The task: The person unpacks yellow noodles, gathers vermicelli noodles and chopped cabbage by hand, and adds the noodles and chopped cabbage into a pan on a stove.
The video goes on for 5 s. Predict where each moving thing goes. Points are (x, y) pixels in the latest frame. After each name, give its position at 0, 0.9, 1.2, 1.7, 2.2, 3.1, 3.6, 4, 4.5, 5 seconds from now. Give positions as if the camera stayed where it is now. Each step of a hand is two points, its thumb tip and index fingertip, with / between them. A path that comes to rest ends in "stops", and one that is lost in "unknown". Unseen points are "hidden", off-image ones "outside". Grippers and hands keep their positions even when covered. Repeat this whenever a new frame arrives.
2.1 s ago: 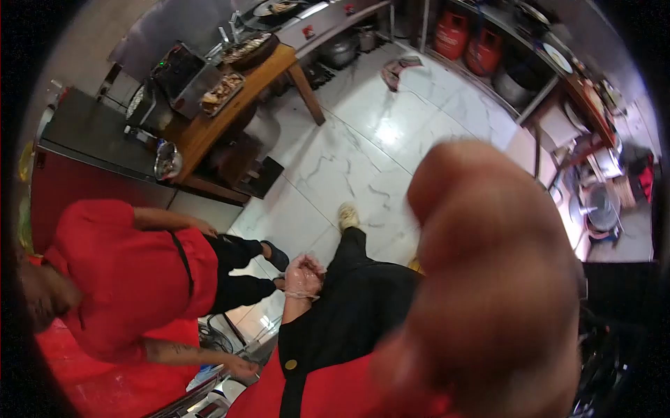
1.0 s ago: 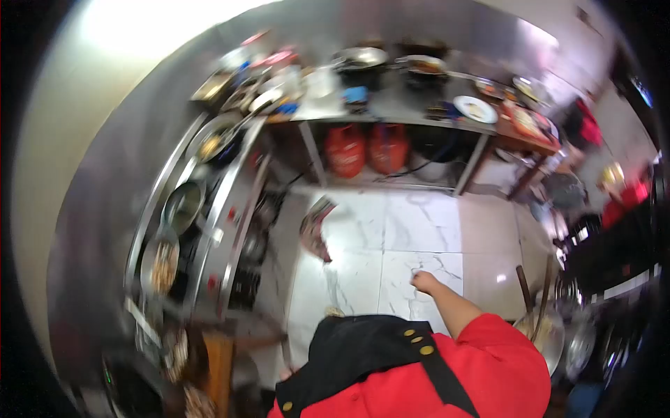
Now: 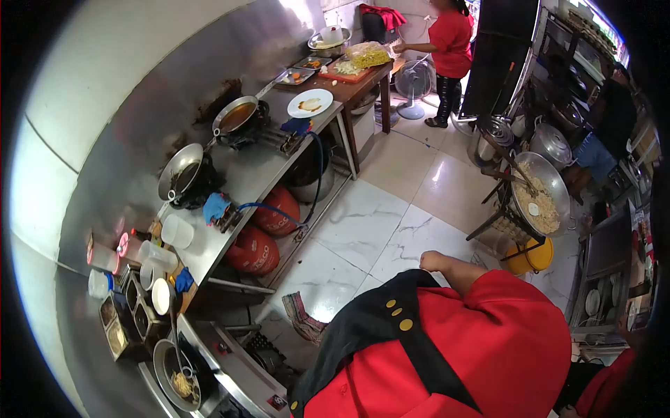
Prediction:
clear bag of yellow noodles: (367, 54) (367, 54) (367, 54) (366, 55) (361, 28) (383, 79) (394, 124) (355, 169) (281, 256) (260, 308)
left hand: (310, 335)/(315, 336) (321, 172)/(322, 176) (351, 76)/(344, 72) (351, 60)/(349, 61) (346, 36)/(345, 40) (395, 112)/(377, 119) (422, 155)/(401, 169) (389, 198)/(372, 210) (313, 282)/(314, 342) (235, 321)/(223, 319)
right hand: (422, 269)/(426, 269) (392, 114)/(396, 110) (393, 76)/(398, 76) (378, 54)/(379, 54) (379, 26)/(376, 26) (377, 57)/(356, 58) (366, 108)/(354, 111) (327, 165)/(316, 169) (262, 257)/(255, 260) (235, 324)/(230, 320)

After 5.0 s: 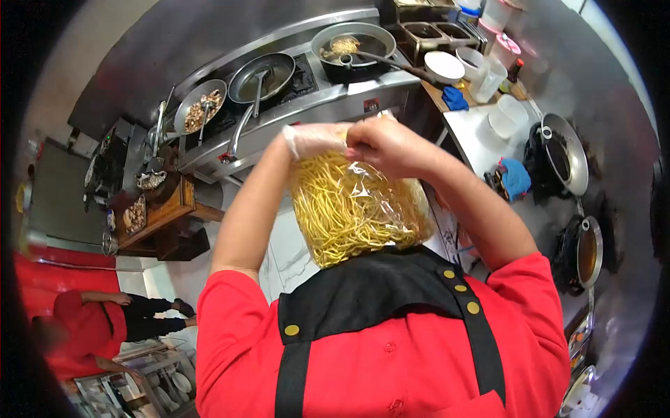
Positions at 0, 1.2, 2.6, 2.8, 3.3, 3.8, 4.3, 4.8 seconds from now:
clear bag of yellow noodles: (356, 199) (377, 177) (368, 177) (366, 173) (384, 170) (393, 170) (384, 164) (365, 165)
left hand: (358, 158)/(375, 138) (383, 145)/(378, 128) (371, 145)/(370, 133) (360, 133)/(356, 118) (366, 139)/(357, 120) (360, 144)/(358, 118) (344, 132)/(349, 135) (350, 130)/(341, 122)
right hand: (349, 159)/(359, 153) (387, 140)/(385, 135) (376, 130)/(377, 139) (379, 132)/(380, 141) (371, 135)/(376, 140) (352, 148)/(358, 148) (363, 172)/(370, 179) (393, 129)/(394, 129)

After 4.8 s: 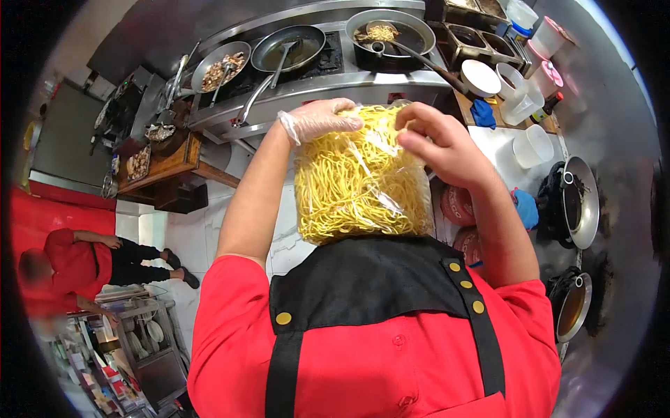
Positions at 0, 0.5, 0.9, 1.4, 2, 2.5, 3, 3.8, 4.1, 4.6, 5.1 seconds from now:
clear bag of yellow noodles: (362, 176) (350, 180) (348, 179) (416, 166) (512, 138) (512, 149) (511, 149) (520, 152) (518, 142) (532, 125) (541, 124)
left hand: (361, 127)/(355, 114) (368, 133)/(344, 117) (361, 135)/(332, 116) (394, 158)/(399, 122) (504, 147)/(511, 127) (506, 159)/(511, 138) (505, 153)/(512, 136) (500, 166)/(507, 159) (495, 155)/(489, 143) (533, 126)/(531, 107) (525, 75)/(523, 77)
right hand: (402, 143)/(405, 141) (396, 194)/(401, 189) (386, 208)/(396, 202) (426, 194)/(423, 191) (511, 152)/(517, 148) (508, 165)/(511, 161) (502, 162)/(505, 158) (511, 166)/(514, 166) (543, 169)/(550, 167) (560, 142)/(565, 140) (567, 139)/(573, 137)

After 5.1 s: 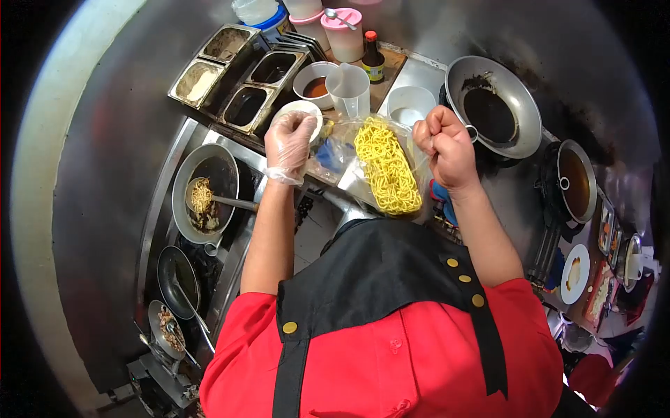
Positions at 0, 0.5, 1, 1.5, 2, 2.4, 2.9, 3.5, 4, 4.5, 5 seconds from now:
clear bag of yellow noodles: (385, 165) (393, 167) (394, 180) (408, 182) (406, 179) (420, 176) (408, 154) (352, 240) outside outside outside
pink and white paper label: hidden hidden hidden hidden hidden hidden (250, 108) outside outside outside outside
left hand: (312, 118)/(313, 120) (385, 213)/(385, 206) (393, 171)/(391, 167) (411, 151)/(404, 148) (418, 146)/(415, 141) (415, 160)/(412, 156) (202, 165)/(204, 160) outside outside outside outside
right hand: (431, 143)/(435, 133) (428, 137)/(431, 131) (425, 141)/(427, 134) (437, 146)/(441, 140) (428, 192)/(466, 144) (428, 191)/(454, 162) (447, 164)/(439, 157) (340, 190)/(337, 191) outside outside outside

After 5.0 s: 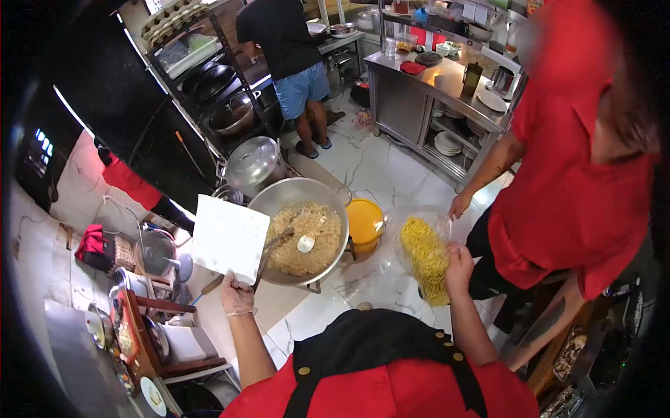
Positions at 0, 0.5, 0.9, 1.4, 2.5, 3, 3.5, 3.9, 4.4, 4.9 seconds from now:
clear bag of yellow noodles: (424, 254) (434, 182) (432, 118) (433, 80) (412, 45) (414, 46) (403, 30) (403, 31) (413, 42) (416, 47)
pink and white paper label: (229, 238) (286, 141) (285, 89) (361, 62) (354, 69) (375, 57) hidden hidden hidden hidden
left hand: (230, 267)/(231, 277) (282, 170)/(284, 176) (272, 121)/(275, 124) (355, 73)/(354, 75) (350, 80)/(350, 81) (367, 64)/(369, 66) (363, 38)/(362, 39) (377, 12)/(383, 12) (403, 36)/(408, 36) (405, 27)/(405, 25)
right hand: (454, 247)/(448, 247) (459, 160)/(455, 165) (451, 110)/(448, 113) (450, 75)/(449, 77) (429, 34)/(429, 37) (427, 30)/(428, 35) (415, 28)/(413, 31) (415, 31)/(413, 34) (425, 48)/(424, 52) (423, 75)/(436, 75)

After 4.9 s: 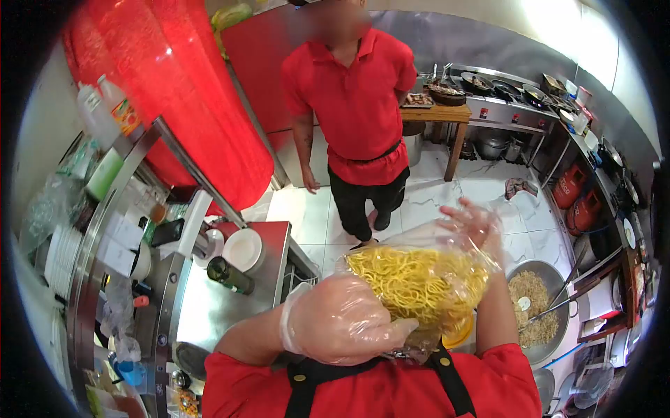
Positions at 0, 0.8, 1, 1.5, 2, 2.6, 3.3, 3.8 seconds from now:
clear bag of yellow noodles: (419, 282) (469, 166) (473, 151) (509, 132) (534, 110) (557, 115) (572, 103) (569, 100)
left hand: (381, 339)/(406, 322) (452, 128)/(460, 129) (469, 121)/(479, 123) (503, 115)/(508, 119) (521, 97)/(535, 101) (548, 105)/(554, 105) (570, 87)/(571, 91) (571, 90)/(570, 93)
right hand: (488, 216)/(462, 213) (460, 160)/(448, 167) (468, 149)/(458, 156) (508, 128)/(501, 133) (537, 113)/(532, 114) (564, 119)/(559, 119) (583, 116)/(577, 114) (576, 108)/(575, 110)

